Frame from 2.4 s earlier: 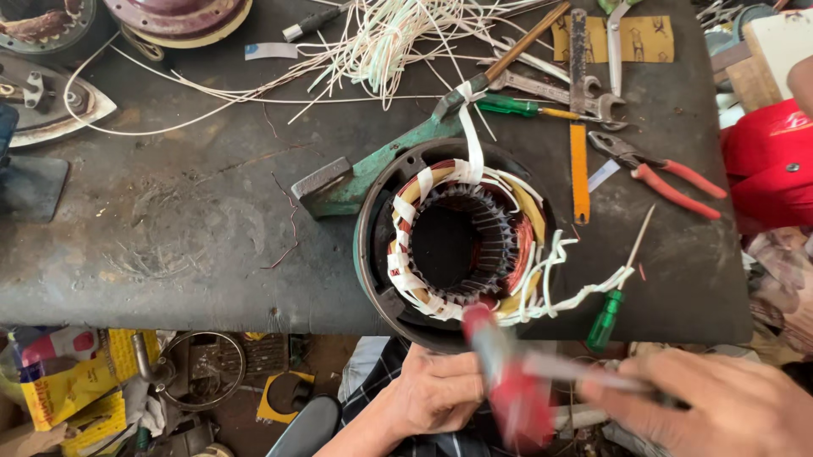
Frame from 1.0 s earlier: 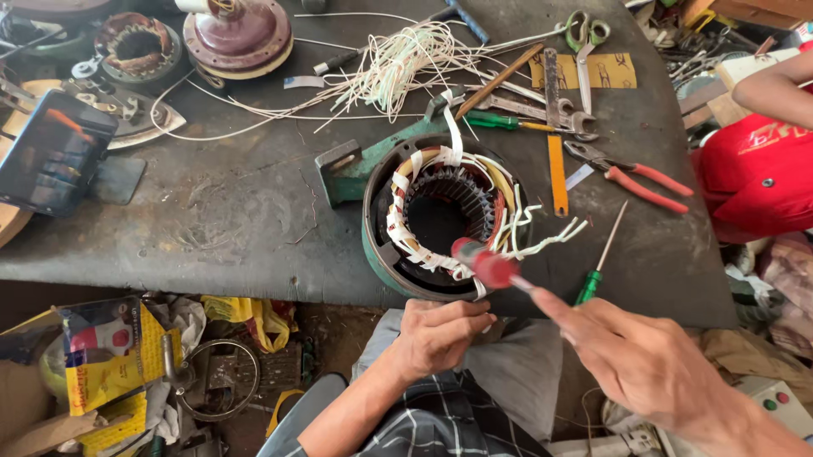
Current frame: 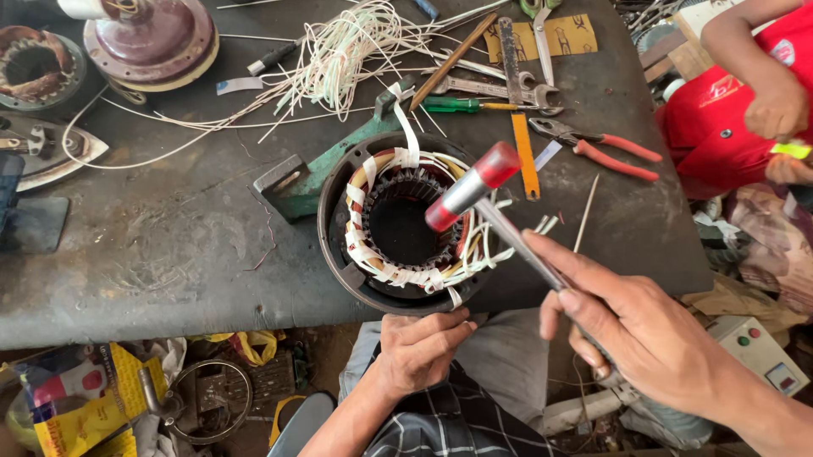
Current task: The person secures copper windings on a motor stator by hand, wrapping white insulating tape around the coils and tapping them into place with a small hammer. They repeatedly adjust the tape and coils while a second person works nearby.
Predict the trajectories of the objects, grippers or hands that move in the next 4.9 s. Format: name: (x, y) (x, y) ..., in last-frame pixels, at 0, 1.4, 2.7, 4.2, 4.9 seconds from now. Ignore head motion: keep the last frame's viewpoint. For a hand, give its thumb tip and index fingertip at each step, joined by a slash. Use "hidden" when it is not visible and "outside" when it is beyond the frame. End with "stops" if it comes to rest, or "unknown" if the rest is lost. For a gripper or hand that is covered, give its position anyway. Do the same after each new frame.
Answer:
small red-headed hammer: (540, 267) (593, 231) stops
white insulating tape strip: (455, 300) (480, 305) (456, 267) (627, 374) (571, 388)
left hand: (457, 333)/(470, 326) (476, 269)/(508, 243) (438, 292)/(428, 248) (442, 311)/(474, 301) (442, 332)/(459, 317)
right hand: (565, 300)/(537, 237) (574, 277)/(576, 244) (457, 245)/(453, 235) (729, 395)/(729, 366) (772, 402)/(773, 385)

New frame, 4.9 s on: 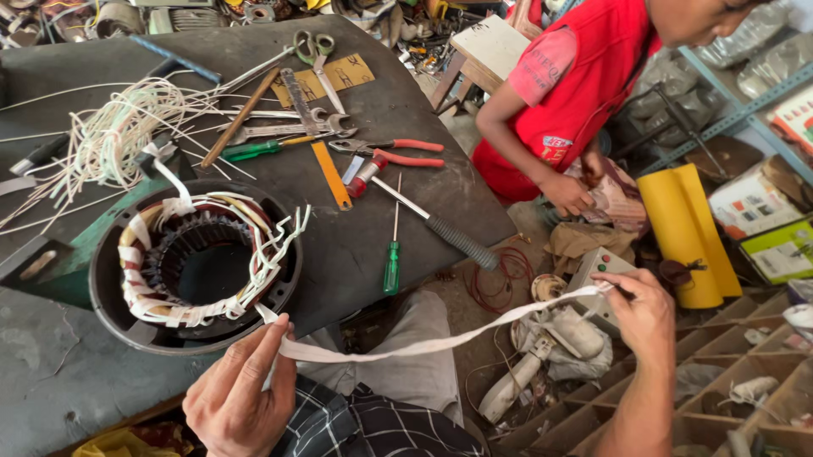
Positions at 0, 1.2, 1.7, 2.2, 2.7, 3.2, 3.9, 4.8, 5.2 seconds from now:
white insulating tape strip: (438, 344) (409, 374) (375, 375) (338, 370) (332, 392) (333, 380) (273, 294) (262, 293) (269, 292)
left hand: (279, 339)/(278, 316) (313, 366)/(309, 328) (333, 352)/(316, 318) (322, 338)/(311, 320) (314, 334)/(303, 339) (310, 339)/(296, 347) (295, 364)/(282, 362) (273, 348)/(261, 346) (273, 347)/(262, 345)
right hand: (604, 287)/(599, 274) (505, 309)/(502, 301) (404, 298)/(395, 292) (331, 326)/(329, 314) (360, 332)/(349, 319) (356, 304)/(355, 296) (221, 230)/(198, 225) (237, 238)/(216, 222) (246, 252)/(229, 233)

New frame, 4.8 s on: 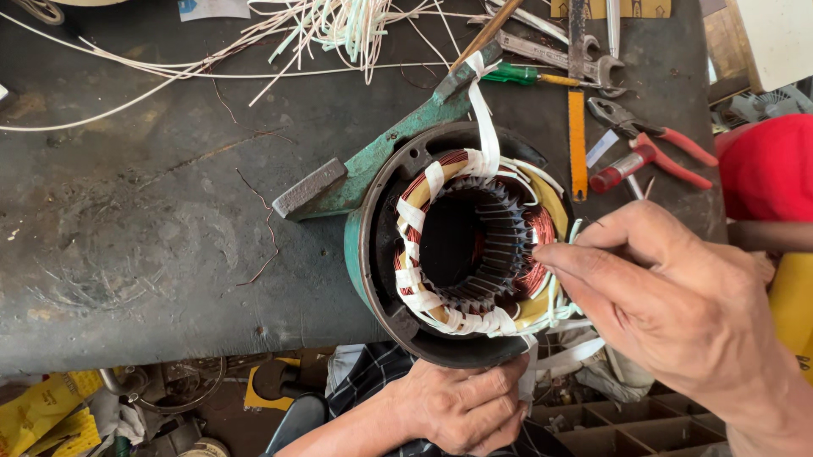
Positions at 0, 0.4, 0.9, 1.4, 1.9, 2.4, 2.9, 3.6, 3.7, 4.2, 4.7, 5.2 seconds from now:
white insulating tape strip: (559, 358) (559, 354) (549, 377) (553, 427) (545, 434) (534, 421) (544, 433) (564, 386) (569, 380) (588, 387) (562, 435) (571, 420)
left hand: (518, 401)/(504, 391) (519, 400)/(505, 389) (530, 448)/(512, 432) outside outside outside outside/(533, 454) (568, 398)/(544, 369) (573, 388)/(546, 366) (572, 375)/(547, 383) (600, 395)/(561, 397) (592, 412)/(590, 360)
right hand: (553, 273)/(546, 246) (546, 287)/(540, 257) (534, 282)/(535, 269) (542, 294)/(528, 297) (504, 286)/(511, 281) (545, 342)/(546, 341) (530, 318)/(535, 314) (546, 328)/(538, 308) (552, 325)/(539, 310) (598, 392)/(593, 349) (572, 399)/(580, 379) (599, 376)/(591, 364)

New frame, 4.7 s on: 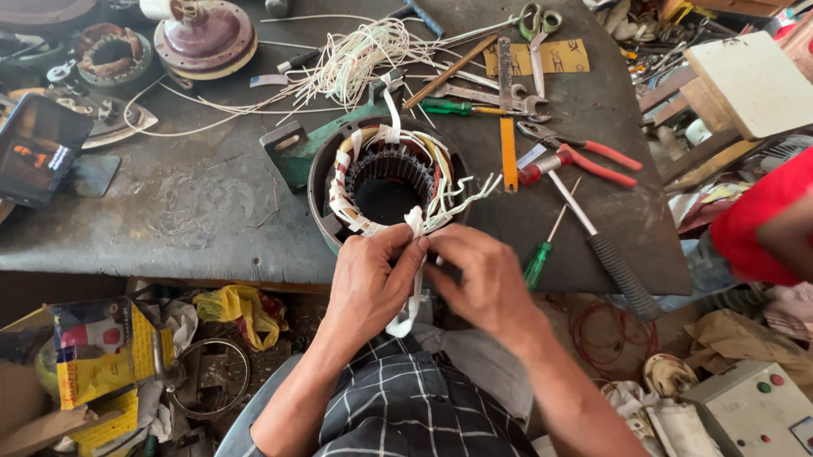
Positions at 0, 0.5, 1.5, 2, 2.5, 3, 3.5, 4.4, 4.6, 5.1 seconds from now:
white insulating tape strip: (413, 286) (413, 266) (412, 274) (403, 274) (414, 281) (417, 269) (463, 326) (422, 282) (439, 283) (461, 353)
left hand: (424, 238)/(409, 253) (392, 220)/(409, 206) (351, 226)/(374, 221) (345, 239)/(370, 236) (349, 241)/(373, 238) (349, 243)/(373, 241) (356, 245)/(379, 244) (351, 248)/(377, 237) (349, 243)/(376, 230) (354, 237)/(382, 224)
right hand: (429, 269)/(427, 246) (448, 250)/(442, 242) (428, 285)/(439, 254) (419, 267)/(421, 248) (460, 331)/(446, 293) (459, 295)/(461, 283) outside (448, 280)/(450, 283) (479, 306)/(476, 314) (686, 403)/(679, 392)

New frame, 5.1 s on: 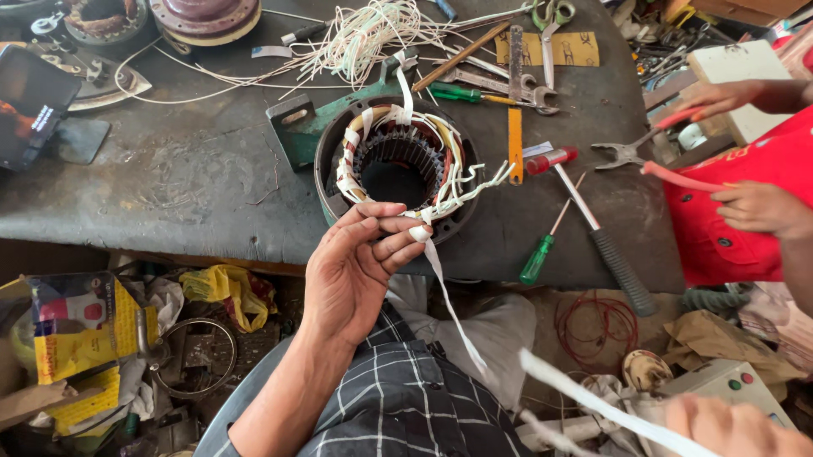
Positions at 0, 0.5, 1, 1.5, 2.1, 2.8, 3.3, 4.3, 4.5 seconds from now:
white insulating tape strip: (467, 340) (443, 300) (432, 282) (435, 288) (427, 265) (420, 219) (416, 208) (422, 209) (420, 201)
left hand: (366, 219)/(395, 207) (387, 202)/(412, 193) (410, 216)/(411, 179) (432, 245)/(434, 190) (421, 231)/(404, 185) (422, 226)/(398, 172) (417, 224)/(395, 179) (427, 245)/(420, 207) (427, 247)/(423, 205)
right hand: (683, 396)/(676, 385) (455, 251)/(461, 223) (446, 228)/(464, 224) (444, 239)/(458, 228) (439, 209)/(451, 196) (433, 211)/(440, 195) (429, 199)/(429, 187) (413, 187)/(410, 176) (414, 165)/(412, 152)

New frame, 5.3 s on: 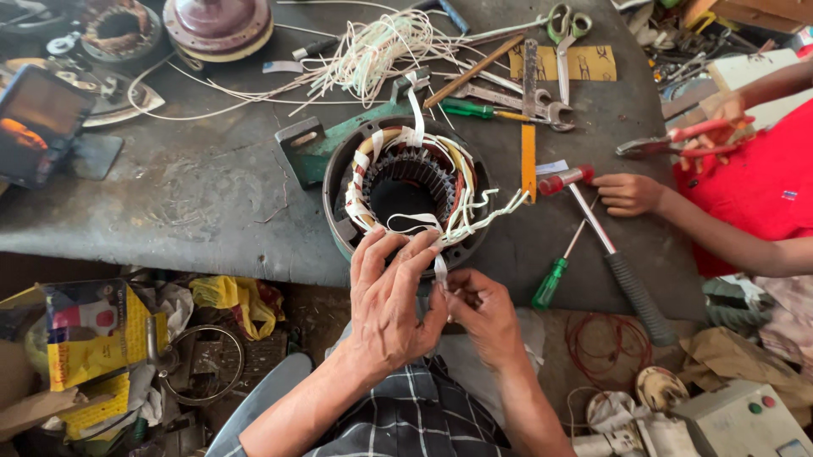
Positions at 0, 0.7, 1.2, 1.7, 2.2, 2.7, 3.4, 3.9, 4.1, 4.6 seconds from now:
white insulating tape strip: (440, 267) (499, 304) (459, 266) (464, 262) (468, 257) (478, 256) (472, 256) (487, 292) (484, 295) (486, 302)
left hand: (432, 287)/(431, 244) (445, 280)/(432, 260) (447, 273)/(437, 265) (455, 268)/(445, 261) (468, 254)/(451, 258) (471, 246)/(456, 247) (454, 260)/(441, 255) (449, 260)/(442, 229) (446, 240)/(451, 181) (473, 240)/(489, 144)
right hand: (447, 294)/(440, 288) (571, 357)/(569, 334) (467, 282)/(464, 271) (468, 276)/(461, 270) (481, 268)/(471, 278) (497, 266)/(489, 276) (484, 264)/(475, 274) (476, 239)/(462, 250) (476, 244)/(461, 254) (481, 247)/(470, 258)

